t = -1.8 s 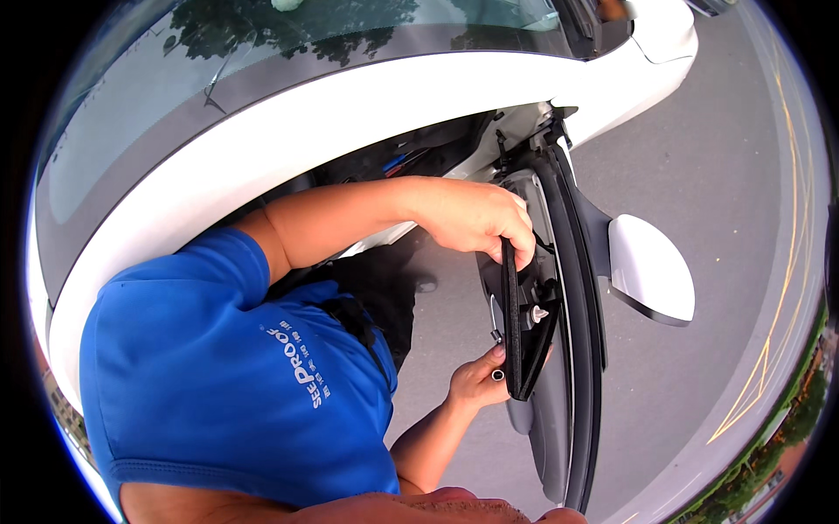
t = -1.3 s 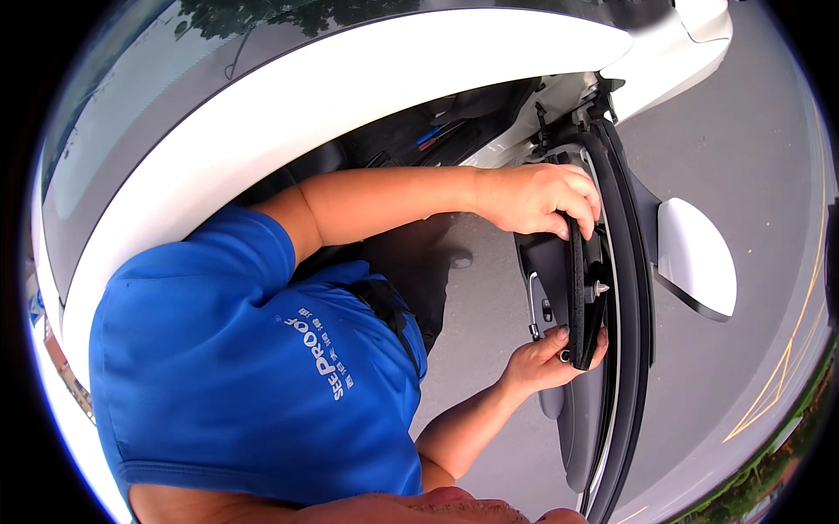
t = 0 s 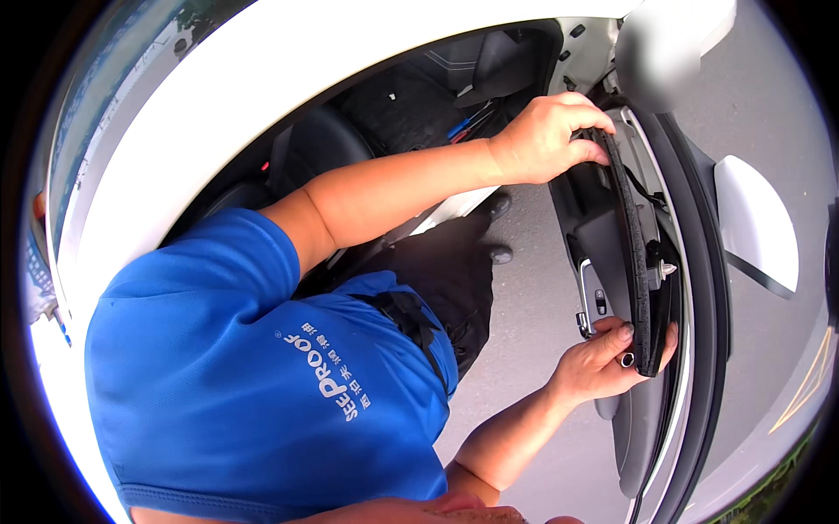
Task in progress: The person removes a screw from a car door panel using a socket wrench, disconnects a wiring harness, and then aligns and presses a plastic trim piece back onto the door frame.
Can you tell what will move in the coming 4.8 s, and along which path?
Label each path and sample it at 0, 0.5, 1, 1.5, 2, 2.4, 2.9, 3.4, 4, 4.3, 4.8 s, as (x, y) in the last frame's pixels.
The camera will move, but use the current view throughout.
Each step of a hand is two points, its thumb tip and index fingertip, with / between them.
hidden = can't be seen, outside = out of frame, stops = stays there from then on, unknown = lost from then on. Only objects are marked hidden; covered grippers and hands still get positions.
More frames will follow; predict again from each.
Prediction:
black triangular plastic trim piece: (637, 262) (634, 237) (639, 242) (630, 242) (628, 247) (625, 247) (640, 238) (646, 221) (650, 214) (646, 218) (648, 211)
metal socket wrench: (608, 345) (615, 335) (630, 350) (603, 336) (610, 337) (611, 341) (634, 337) (657, 314) (653, 307) (649, 313) hidden
left hand: (596, 156)/(611, 133) (589, 152)/(603, 123) (590, 148)/(603, 132) (587, 146)/(599, 130) (589, 148)/(600, 130) (589, 146)/(600, 129) (598, 140)/(603, 121) (594, 131)/(598, 105) (598, 134)/(589, 108) stops
right hand: (634, 326)/(672, 324) (636, 311)/(673, 308) (647, 321)/(677, 317) (627, 311)/(666, 314) (631, 317)/(658, 319) (625, 317)/(654, 319) (638, 303)/(672, 307) (656, 281)/(675, 286) (655, 271)/(674, 284) (656, 272)/(670, 282) (655, 255)/(672, 276)

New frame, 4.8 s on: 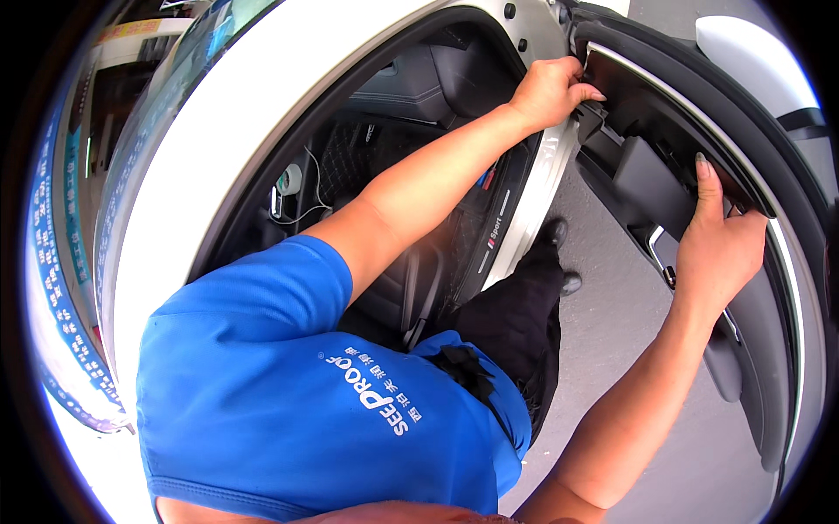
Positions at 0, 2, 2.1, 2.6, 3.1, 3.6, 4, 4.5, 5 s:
left hand: (598, 98)/(577, 80) (611, 123)/(556, 29) (623, 123)/(572, 29) (634, 143)/(584, 46) (606, 129)/(586, 83) (608, 128)/(589, 83) (547, 118)/(531, 113) (553, 125)/(547, 127) (581, 142)/(592, 136)
right hand: (701, 162)/(731, 179) (670, 232)/(710, 202) (670, 228)/(708, 196) (675, 233)/(712, 201) (663, 239)/(708, 208) (672, 237)/(714, 211) (674, 238)/(714, 213) (674, 244)/(714, 217) (672, 239)/(710, 209)

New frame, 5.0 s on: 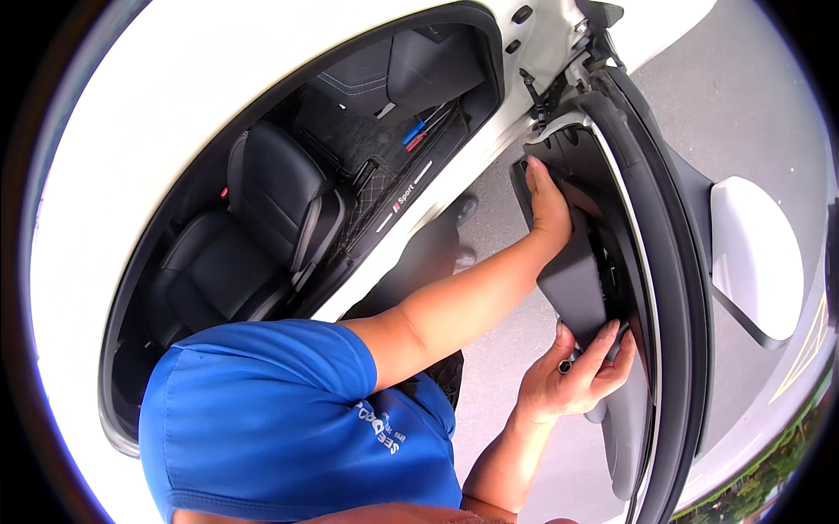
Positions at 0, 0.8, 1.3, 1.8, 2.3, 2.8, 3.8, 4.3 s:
black triangular plastic trim piece: (608, 236) (619, 244) (629, 246) (625, 246) (635, 266) (632, 272) (633, 239) (630, 280)
metal socket wrench: (565, 367) (576, 360) (613, 426) (602, 423) (584, 398) (582, 409) (618, 430) (575, 397)
left hand: (524, 162)/(539, 154) (549, 181)/(596, 182) (560, 200)/(611, 204) (558, 202)/(612, 210) (556, 202)/(578, 199) (594, 296)/(594, 231) (580, 299)/(592, 235) (594, 271)/(611, 200)
right hand: (564, 327)/(615, 322) (570, 317)/(625, 315) (579, 344)/(647, 315) (581, 335)/(643, 319) (653, 341)/(667, 326) (654, 333)/(673, 321) (576, 346)/(651, 319) (650, 360)/(657, 347)

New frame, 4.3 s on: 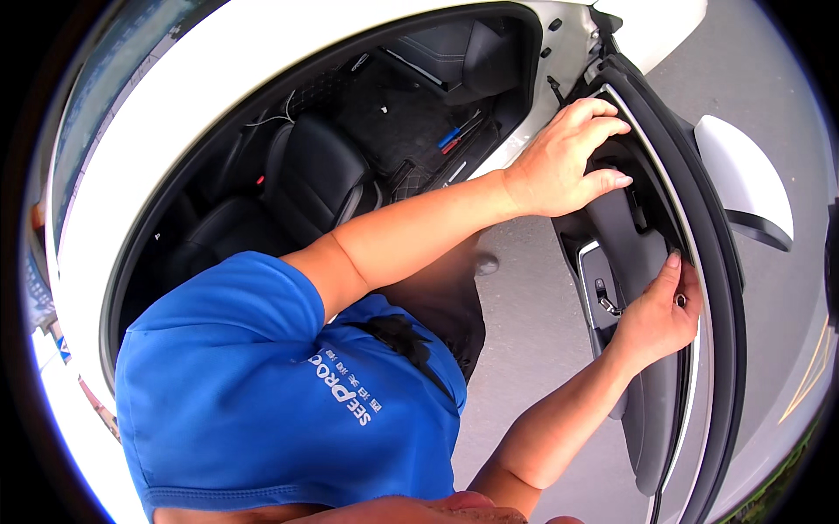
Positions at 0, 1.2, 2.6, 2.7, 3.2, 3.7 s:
black triangular plastic trim piece: (648, 190) (654, 201) (645, 172) (645, 173) (651, 198) (649, 206)
metal socket wrench: (621, 310) (606, 267) (633, 289) (632, 288) (625, 295) (652, 295)
left hand: (621, 185)/(624, 130) (612, 205)/(645, 173) (612, 118)/(605, 93) (619, 115)/(607, 92) (611, 180)/(613, 142) (599, 231)/(614, 191)
right hand: (678, 258)/(680, 256) (690, 268)/(688, 259) (693, 249)/(689, 255) (694, 248)/(690, 250) (676, 242)/(697, 245) (655, 245)/(683, 251)

